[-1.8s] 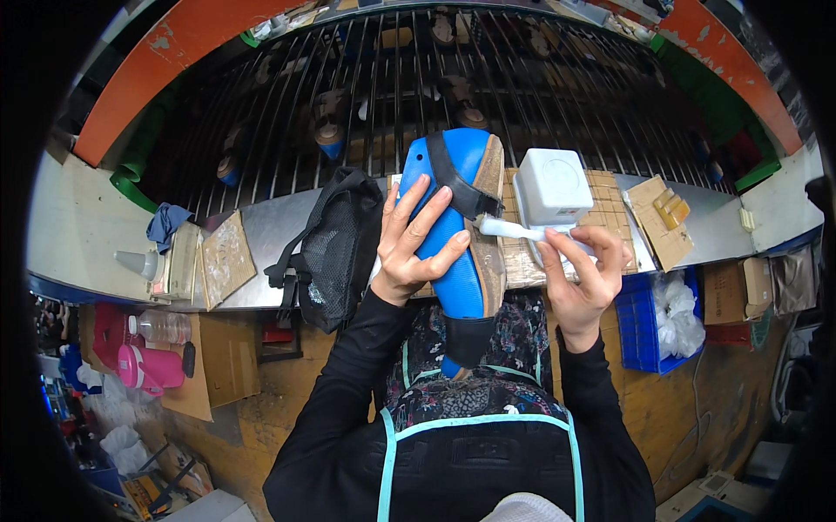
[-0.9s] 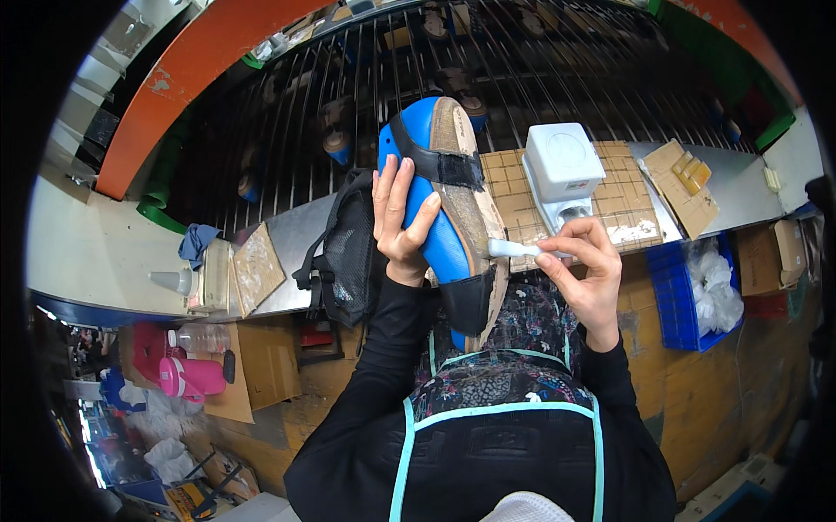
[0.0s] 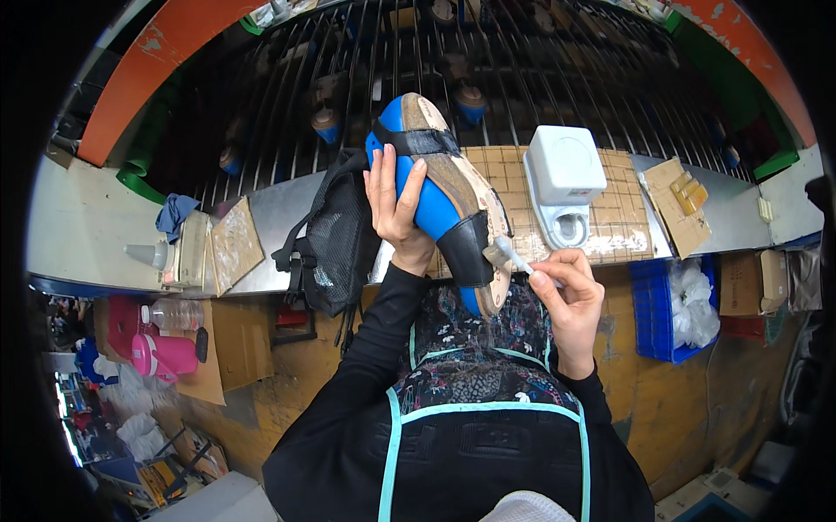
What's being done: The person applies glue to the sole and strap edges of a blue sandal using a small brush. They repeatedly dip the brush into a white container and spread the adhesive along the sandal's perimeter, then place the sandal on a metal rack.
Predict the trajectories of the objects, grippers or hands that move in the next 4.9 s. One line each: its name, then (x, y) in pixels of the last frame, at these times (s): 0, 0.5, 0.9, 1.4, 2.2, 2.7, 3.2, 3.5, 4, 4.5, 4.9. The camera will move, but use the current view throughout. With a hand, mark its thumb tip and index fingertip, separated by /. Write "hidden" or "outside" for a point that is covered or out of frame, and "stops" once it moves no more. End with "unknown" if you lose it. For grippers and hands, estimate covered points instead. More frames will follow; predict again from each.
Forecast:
black-strapped cork sandal on blue last: (447, 202) (441, 200) (445, 186) (463, 177) (456, 177) (479, 182) (484, 206) (490, 237) (495, 258) (436, 243) (397, 253)
small white glue brush: (520, 262) (517, 226) (522, 238) (544, 259) (534, 237) (539, 207) (513, 195) (513, 210) (524, 215) (598, 241) (586, 233)
left hand: (441, 185)/(426, 160) (435, 185)/(424, 162) (442, 172)/(425, 140) (448, 167)/(436, 128) (440, 175)/(432, 135) (476, 189)/(457, 146) (488, 272)/(483, 211) (491, 313)/(500, 257) (490, 325)/(512, 282) (410, 258)/(445, 207) (339, 208)/(438, 191)
right hand: (530, 275)/(531, 263) (530, 240)/(536, 226) (531, 252)/(537, 235) (552, 271)/(557, 256) (541, 249)/(546, 234) (541, 218)/(546, 201) (521, 204)/(524, 186) (518, 220)/(520, 202) (524, 220)/(525, 203) (611, 253)/(614, 252) (601, 241)/(605, 239)

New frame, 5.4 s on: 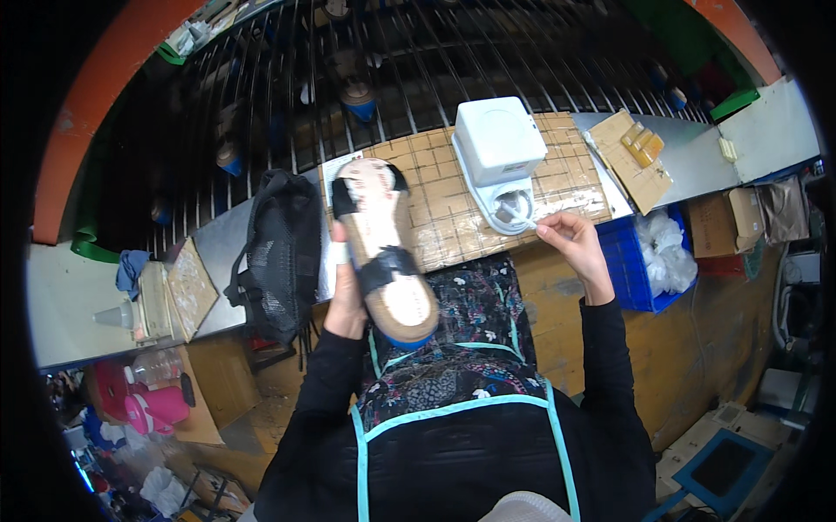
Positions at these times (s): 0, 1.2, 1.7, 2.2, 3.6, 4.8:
black-strapped cork sandal on blue last: (381, 248) (395, 246) (404, 239) (386, 250) (379, 228) (367, 260)
small white glue brush: (522, 221) (416, 195) (448, 199) (430, 238) (439, 247) (449, 277)
left hand: (332, 232)/(370, 215) (379, 252)/(393, 220) (366, 220)/(407, 213) (361, 243)/(380, 215) (354, 215)/(373, 192) (354, 243)/(351, 215)
right hand: (538, 220)/(536, 223) (442, 202)/(441, 183) (463, 206)/(465, 190) (447, 249)/(448, 235) (459, 253)/(458, 234) (467, 284)/(467, 271)

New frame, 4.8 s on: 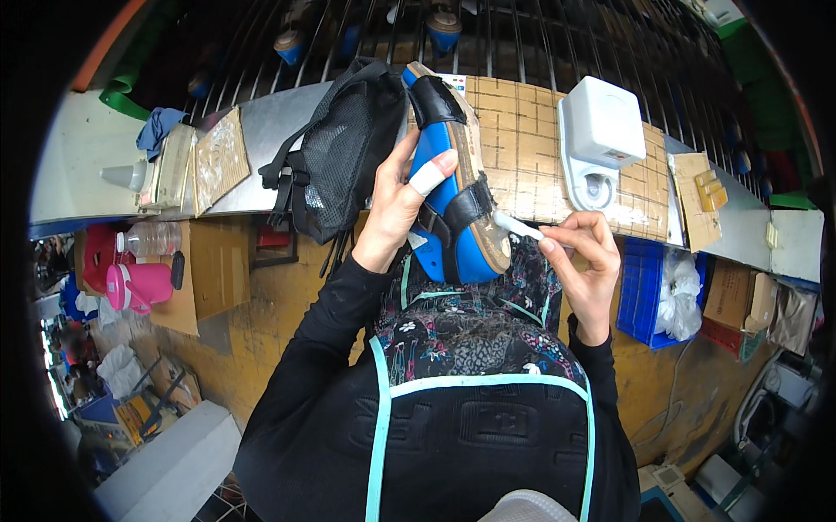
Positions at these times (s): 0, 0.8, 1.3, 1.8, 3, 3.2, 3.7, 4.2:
black-strapped cork sandal on blue last: (451, 180) (465, 177) (469, 204) (478, 259) (461, 150) (467, 129) (590, 68) (623, 66)
small white glue brush: (525, 230) (541, 226) (521, 213) (491, 230) (518, 163) (605, 185) (688, 132) (672, 86)
left hand: (452, 156)/(445, 130) (453, 118)/(473, 126) (455, 144)/(512, 171) (465, 210)/(526, 260) (414, 128)/(464, 121) (402, 98)/(464, 98) (484, 67)/(517, 63) (477, 47)/(510, 53)
right hand: (540, 244)/(545, 230) (550, 237)/(559, 218) (534, 219)/(539, 198) (517, 223)/(513, 204) (551, 183)/(558, 172) (559, 197)/(566, 183) (673, 130)/(652, 105) (627, 73)/(651, 84)

